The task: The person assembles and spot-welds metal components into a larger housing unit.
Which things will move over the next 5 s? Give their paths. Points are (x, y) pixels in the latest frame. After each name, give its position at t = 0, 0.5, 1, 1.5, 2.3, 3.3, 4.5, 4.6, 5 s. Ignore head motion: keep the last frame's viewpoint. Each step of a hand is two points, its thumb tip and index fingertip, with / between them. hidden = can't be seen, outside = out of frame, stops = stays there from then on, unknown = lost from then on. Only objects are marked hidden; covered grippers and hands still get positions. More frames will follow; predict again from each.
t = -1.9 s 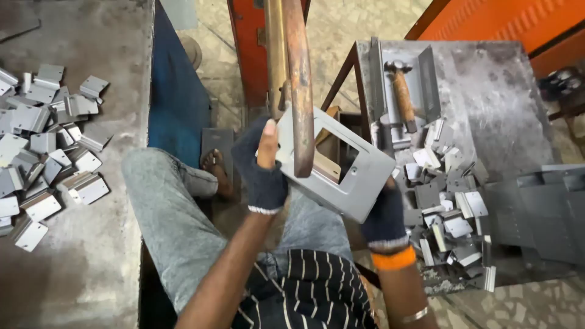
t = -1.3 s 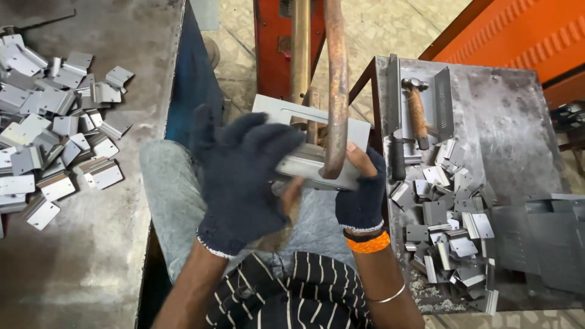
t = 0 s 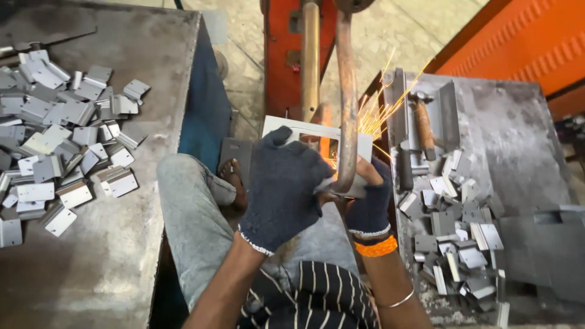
grey sheet-metal housing: (318, 155) (326, 153) (335, 160) (345, 154) (348, 236) (87, 264) (64, 273) stops
left hand: (332, 199)/(330, 178) (332, 193)/(319, 167) (344, 202)/(328, 176) (348, 196)/(334, 169) (282, 238)/(293, 237) (99, 306)/(98, 310) (106, 238)/(94, 236) (140, 215)/(129, 212) (318, 180)/(312, 171)
right hand: (354, 161)/(339, 158) (363, 159)/(358, 159) (380, 157)/(361, 149) (388, 154)/(363, 144) (390, 229)/(388, 231) (129, 256)/(121, 244) (144, 217)/(138, 203) (173, 207)/(171, 193) (323, 181)/(326, 169)

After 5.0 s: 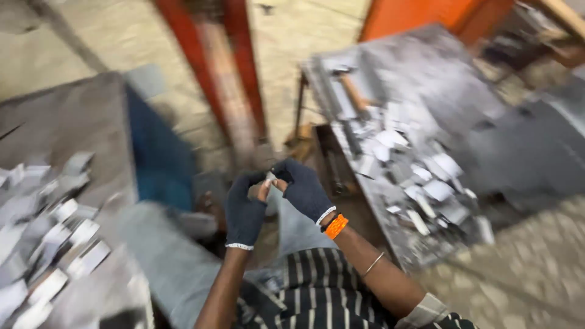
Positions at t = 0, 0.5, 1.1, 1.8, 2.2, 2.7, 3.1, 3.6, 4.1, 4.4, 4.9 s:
grey sheet-metal housing: hidden outside outside outside outside (541, 103) (366, 196) (297, 200) (307, 199) (305, 191) (305, 191)
small metal bracket: hidden hidden hidden hidden hidden hidden hidden hidden hidden (376, 168) (352, 149)
left hand: (268, 181)/(261, 176) (505, 149)/(515, 121) (501, 160)/(556, 124) (500, 162)/(557, 122) (493, 162)/(532, 120) (459, 59)/(471, 79) (305, 191)/(312, 189) (236, 197)/(250, 214) (258, 197)/(263, 189) (256, 191)/(267, 197) (256, 189)/(258, 204)
right hand: (277, 181)/(277, 170) (577, 155)/outside (532, 169)/(570, 151) (558, 92)/(557, 90) (567, 83)/(572, 93) outside (412, 150)/(395, 159) (330, 163)/(320, 173) (371, 153)/(374, 161) (377, 171)/(375, 163) (355, 146)/(357, 156)

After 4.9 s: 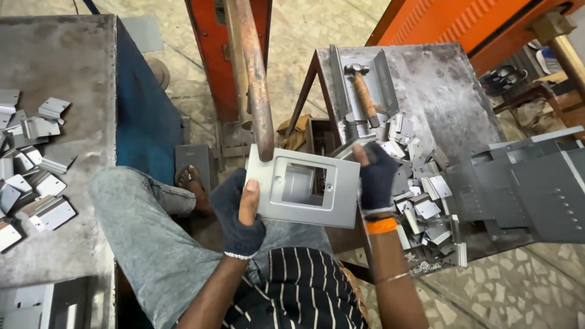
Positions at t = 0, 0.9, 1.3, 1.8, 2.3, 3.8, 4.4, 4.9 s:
grey sheet-metal housing: (303, 187) (288, 195) (278, 183) (280, 165) (290, 172) (294, 177) (292, 171) (296, 172)
small metal bracket: (352, 148) (292, 184) (290, 175) (283, 166) (280, 175) (278, 174) (277, 171) (286, 177)
left hand: (252, 179)/(252, 194) (242, 167)/(246, 175) (234, 133)/(238, 151) (246, 111)/(252, 119) (253, 121)/(261, 131) (257, 140)/(254, 142) (249, 125)/(255, 139) (254, 129)/(261, 131)
right hand: (355, 145)/(355, 155) (308, 188)/(304, 167) (306, 174)/(293, 162) (314, 176)/(298, 168) (288, 174)/(276, 168) (277, 186)/(268, 180) (277, 187)/(268, 181) (295, 187)/(287, 182)

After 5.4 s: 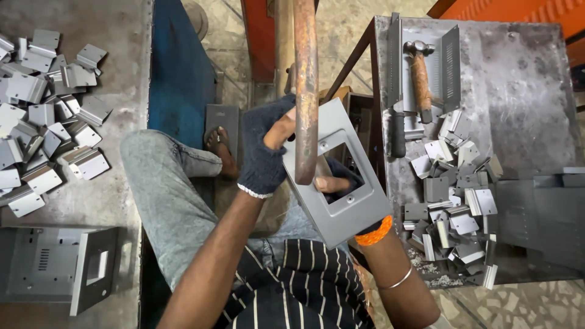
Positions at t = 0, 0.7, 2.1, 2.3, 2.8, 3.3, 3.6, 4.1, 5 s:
grey sheet-metal housing: (336, 172) (337, 167) (311, 126) (304, 137) (296, 129) (296, 136) (304, 131) (314, 141) (346, 159)
left hand: (293, 118)/(301, 103) (295, 109)/(305, 109) (240, 123)/(253, 134) (257, 159)/(208, 119) (304, 190)/(291, 170) (297, 187)/(296, 175) (317, 187)/(307, 159) (306, 190)/(291, 163) (278, 187)/(251, 129)
right hand: (327, 172)/(320, 164) (332, 176)/(325, 166) (380, 139)/(363, 122) (355, 134)/(336, 124) (343, 127)/(321, 124) (352, 137)/(326, 125) (332, 149)/(339, 127) (362, 132)/(344, 138) (401, 158)/(384, 139)

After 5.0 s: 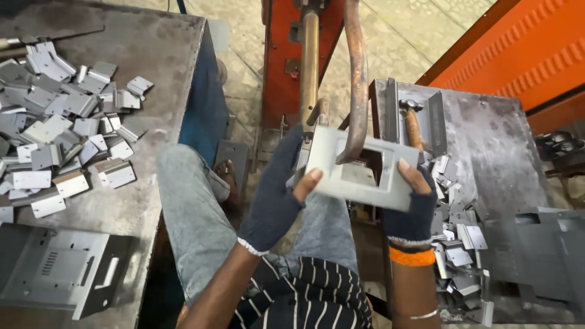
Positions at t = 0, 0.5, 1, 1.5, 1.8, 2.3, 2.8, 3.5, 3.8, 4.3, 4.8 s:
grey sheet-metal housing: (362, 170) (257, 226) (49, 241) (70, 246) (75, 244) (67, 239) stops
grey sheet-metal housing: hidden hidden hidden hidden hidden hidden hidden outside (584, 289) (422, 259) (362, 198)
left hand: (318, 171)/(299, 129) (157, 210)/(181, 228) outside outside outside outside (277, 183)/(277, 183) (438, 233)/(430, 232) (416, 209)/(416, 219) (343, 192)/(373, 220) (276, 153)/(298, 141)
right hand: (409, 165)/(395, 153) (280, 240)/(277, 238) (49, 321)/(42, 274) outside/(35, 306) outside/(43, 310) (85, 266)/(68, 246) (317, 197)/(314, 186) outside outside (554, 264)/(496, 248) (433, 203)/(404, 196)

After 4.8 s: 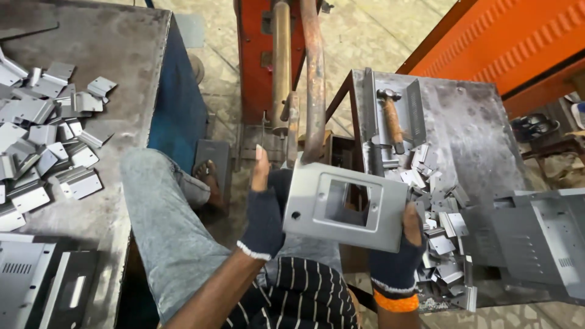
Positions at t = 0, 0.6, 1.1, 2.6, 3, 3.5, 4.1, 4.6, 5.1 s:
grey sheet-metal housing: (346, 207) (327, 222) (338, 211) (355, 194) (350, 198) (334, 207) (313, 201) (310, 182) (332, 181)
small metal bracket: hidden hidden hidden (445, 193) (437, 154) (369, 165) (349, 189) (313, 179) (320, 176)
left hand: (253, 166)/(276, 151) (282, 186)/(275, 203) (291, 185)/(287, 206) (306, 183)/(301, 206) (304, 183)/(299, 203) (291, 174)/(289, 191) (281, 156)/(282, 165) (281, 118)/(275, 137) (310, 131)/(308, 135)
right hand: (416, 207)/(388, 199) (398, 221)/(370, 206) (410, 204)/(379, 204) (442, 191)/(447, 193) (439, 176)/(431, 172) (368, 181)/(355, 171) (320, 198)/(326, 185) (322, 192)/(313, 181) (316, 189)/(309, 177)

